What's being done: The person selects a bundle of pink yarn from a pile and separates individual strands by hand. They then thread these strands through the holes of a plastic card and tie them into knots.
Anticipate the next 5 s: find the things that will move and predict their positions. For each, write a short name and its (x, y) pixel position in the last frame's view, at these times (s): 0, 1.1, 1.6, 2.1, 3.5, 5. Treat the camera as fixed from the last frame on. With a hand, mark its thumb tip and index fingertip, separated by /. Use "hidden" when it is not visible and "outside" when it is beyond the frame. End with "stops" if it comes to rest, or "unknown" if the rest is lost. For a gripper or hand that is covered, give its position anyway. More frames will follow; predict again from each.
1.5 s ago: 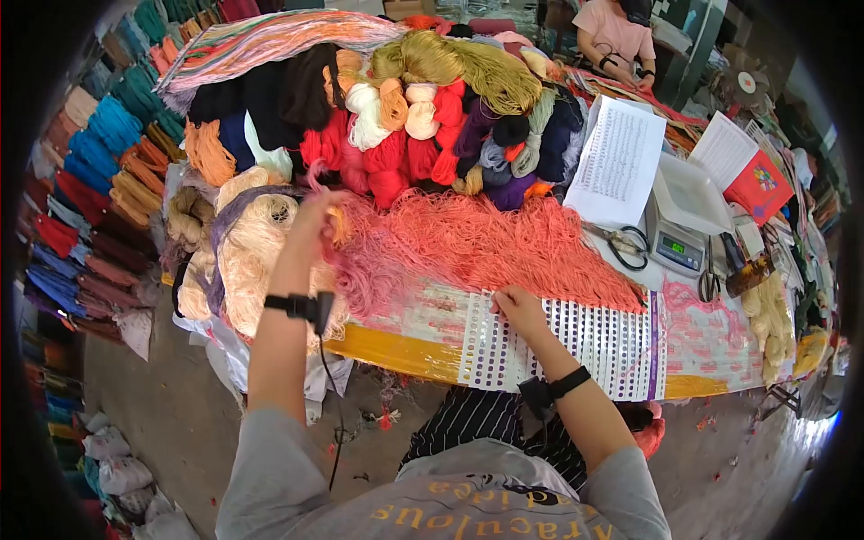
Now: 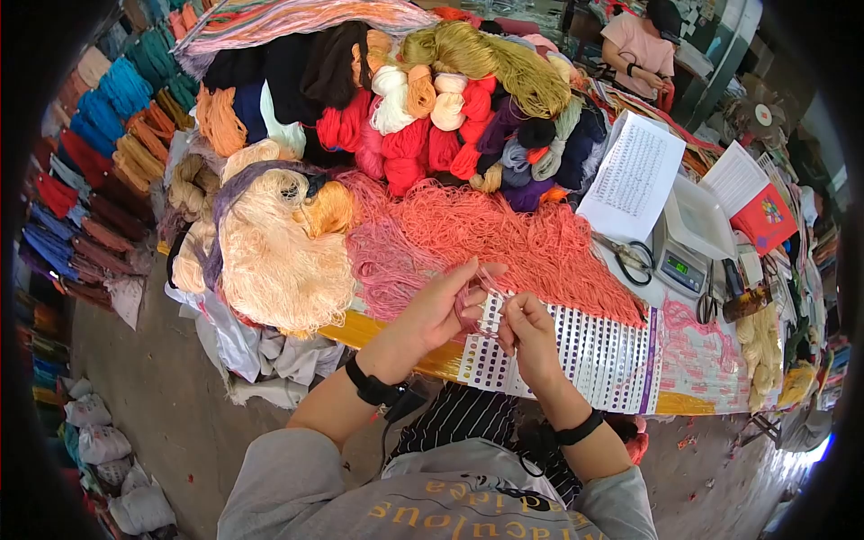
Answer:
pink yarn bundle: (391, 263) (359, 274) (368, 262) (397, 280) (386, 282) (399, 271)
pink yarn strand: hidden hidden (588, 288) (555, 292) (537, 260) (580, 324)
left hand: (472, 259)/(501, 269) (222, 238)/(233, 227) (404, 239)/(435, 251) (520, 298)/(539, 293) (336, 235)/(342, 245) (503, 296)/(509, 300)
right hand: (512, 302)/(507, 314) (766, 353)/(763, 346) (610, 288)/(604, 290) (564, 264)/(553, 274) (750, 288)/(748, 290) (515, 292)/(515, 297)

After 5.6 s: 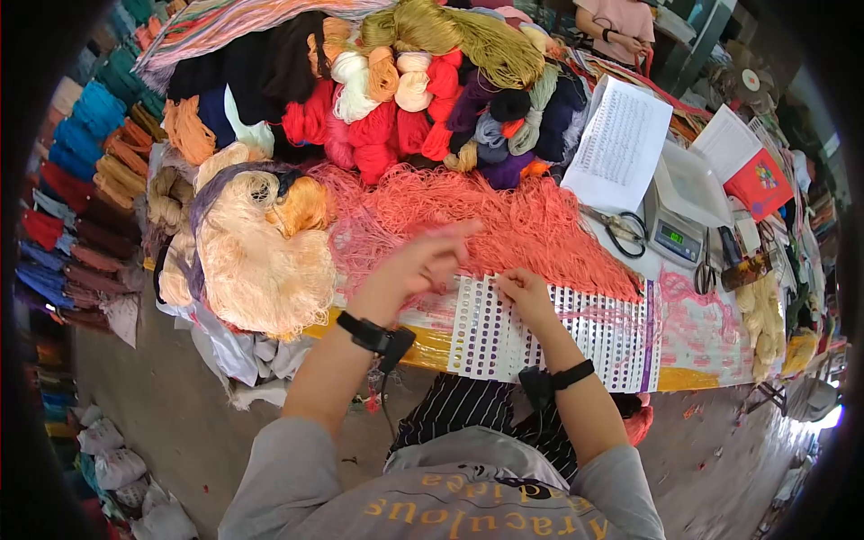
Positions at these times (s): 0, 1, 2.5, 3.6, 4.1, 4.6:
pink yarn bundle: (367, 246) (342, 236) (309, 231) (372, 269) stops
pink yarn strand: hidden hidden hidden hidden (496, 295) (493, 335)
left hand: (462, 249)/(472, 250) (242, 115)/(277, 115) (136, 74)/(161, 56) (480, 268)/(518, 278) (456, 253)/(497, 258) (455, 252)/(497, 263)
right hand: (499, 280)/(499, 285) (497, 277)/(494, 279) (521, 284)/(511, 294) (487, 303)/(484, 301) (524, 307)/(517, 319) (522, 308)/(515, 320)

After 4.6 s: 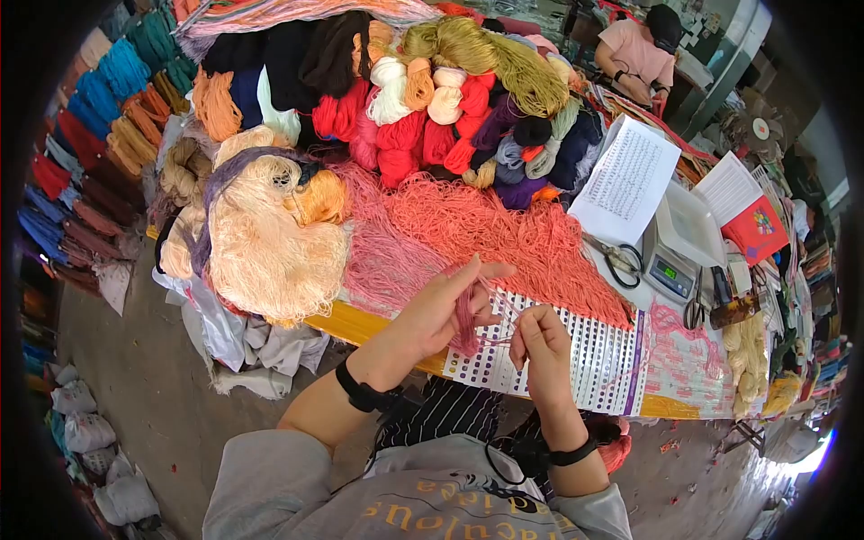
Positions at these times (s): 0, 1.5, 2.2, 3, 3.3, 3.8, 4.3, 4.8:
pink yarn bundle: (391, 262) (389, 262) (386, 258) (354, 259) (351, 241) (382, 251) (374, 238) (383, 252)
pink yarn strand: (499, 337) (498, 300) (491, 305) (608, 355) (604, 312) (587, 339) stops
left hand: (474, 257)/(510, 272) (482, 269)/(514, 289) (459, 249)/(495, 269) (188, 167)/(210, 151) (401, 227)/(424, 234) (472, 274)/(471, 271) (417, 215)/(420, 206) (452, 247)/(466, 259)
right hand: (529, 315)/(520, 326) (519, 309)/(510, 314) (510, 321)/(506, 325) (757, 373)/(753, 368) (621, 304)/(621, 298) (518, 309)/(519, 313) (520, 306)/(519, 311) (513, 297)/(511, 303)

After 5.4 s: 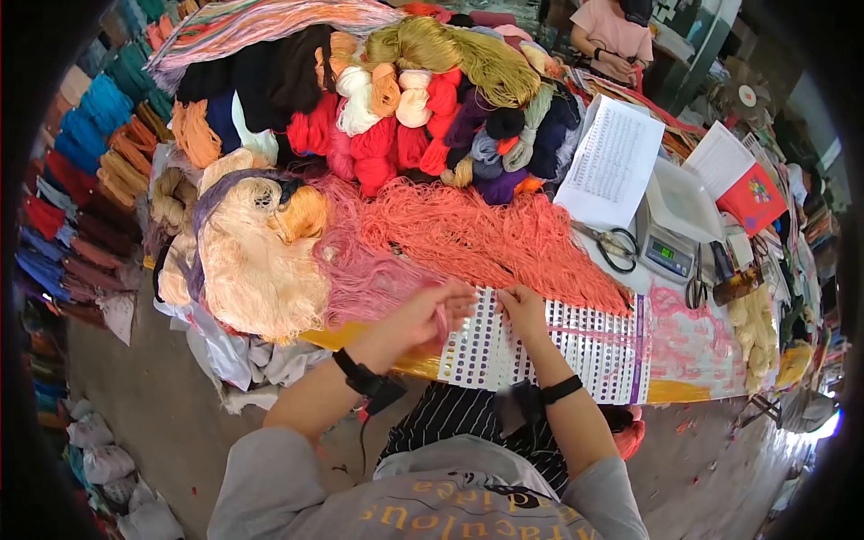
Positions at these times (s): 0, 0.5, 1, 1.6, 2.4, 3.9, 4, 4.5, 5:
pink yarn bundle: (370, 273) (372, 277) (367, 272) (364, 270) (373, 275) (385, 285) (382, 286) (349, 272) (385, 282)
pink yarn strand: hidden hidden hidden hidden hidden (524, 282) (526, 279) (586, 304) (589, 323)
left hand: (450, 274)/(470, 287) (487, 293)/(492, 297) (469, 267)/(474, 276) (459, 265)/(462, 270) (477, 274)/(504, 286) (387, 249)/(399, 271) (331, 241)/(339, 257) (252, 208)/(271, 199) (485, 288)/(498, 305)
right hand: (501, 292)/(499, 298) (502, 291)/(503, 297) (499, 292)/(500, 297) (499, 295)/(498, 299) (478, 307)/(478, 301) (601, 297)/(597, 291) (681, 304)/(675, 291) (732, 294)/(728, 286) (512, 298)/(509, 302)

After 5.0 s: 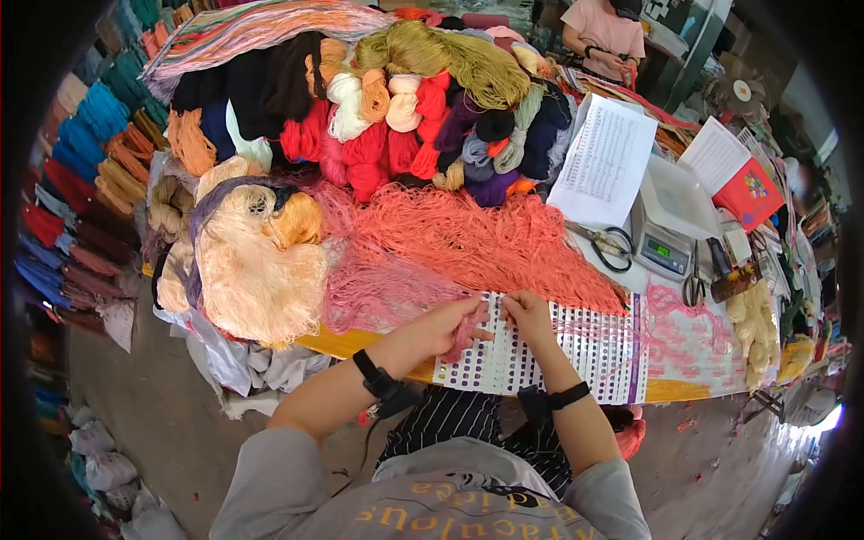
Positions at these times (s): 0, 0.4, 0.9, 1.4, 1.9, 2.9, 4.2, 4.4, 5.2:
pink yarn bundle: (378, 286) (380, 283) (380, 285) (372, 274) (368, 260) (374, 274) (361, 276) (343, 265) (380, 278)
pink yarn strand: (583, 324) (584, 324) (585, 327) (591, 339) (442, 260) hidden hidden hidden hidden
pink yarn strand: hidden hidden hidden hidden hidden (490, 293) (564, 305) (593, 325) (528, 308)
left hand: (478, 291)/(491, 308) (499, 305)/(496, 310) (496, 296)/(494, 308) (485, 279)/(496, 279) (344, 179)/(355, 181) (466, 263)/(500, 274) (244, 227)/(254, 224) (181, 214)/(194, 195) (517, 308)/(531, 305)
right hand: (505, 300)/(502, 304) (508, 294)/(504, 301) (505, 294)/(504, 299) (505, 298)/(504, 302) (506, 297)/(503, 304) (507, 301)/(500, 310) (742, 321)/(738, 311) (776, 339)/(772, 336) (549, 277)/(539, 279)

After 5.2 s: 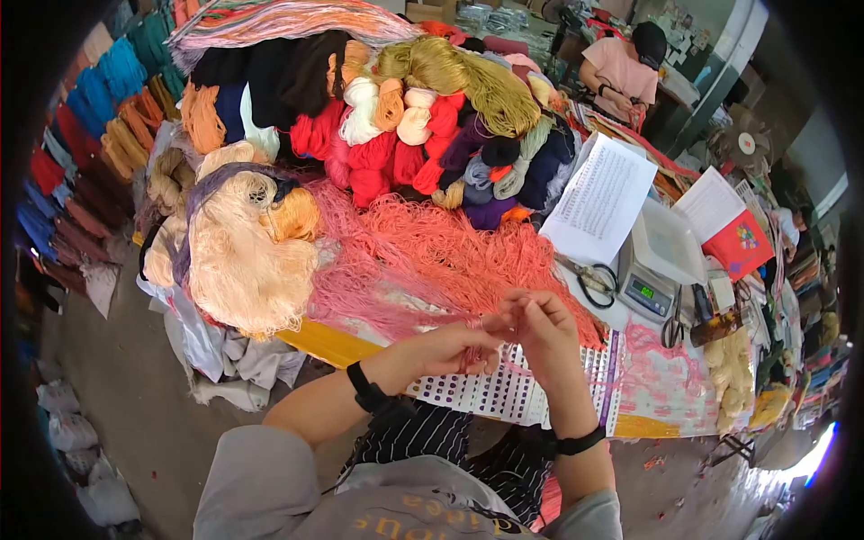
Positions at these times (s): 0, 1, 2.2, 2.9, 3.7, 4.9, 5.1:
pink yarn bundle: (371, 283) (349, 269) (359, 294) (357, 297) (351, 288) (367, 289) (370, 287)
pink yarn strand: (510, 331) (506, 257) (556, 282) (555, 277) (533, 311) (571, 364) (571, 365)
left hand: (499, 330)/(514, 328) (387, 240)/(384, 257) (529, 296)/(535, 280) (533, 296)/(526, 291) (480, 308)/(489, 289) (472, 318)/(479, 327) (483, 324)/(487, 331)
right hand: (534, 303)/(524, 304) (667, 281)/(662, 276) (612, 271)/(605, 267) (604, 267)/(596, 263) (557, 305)/(551, 305) (498, 322)/(495, 326) (501, 321)/(499, 326)

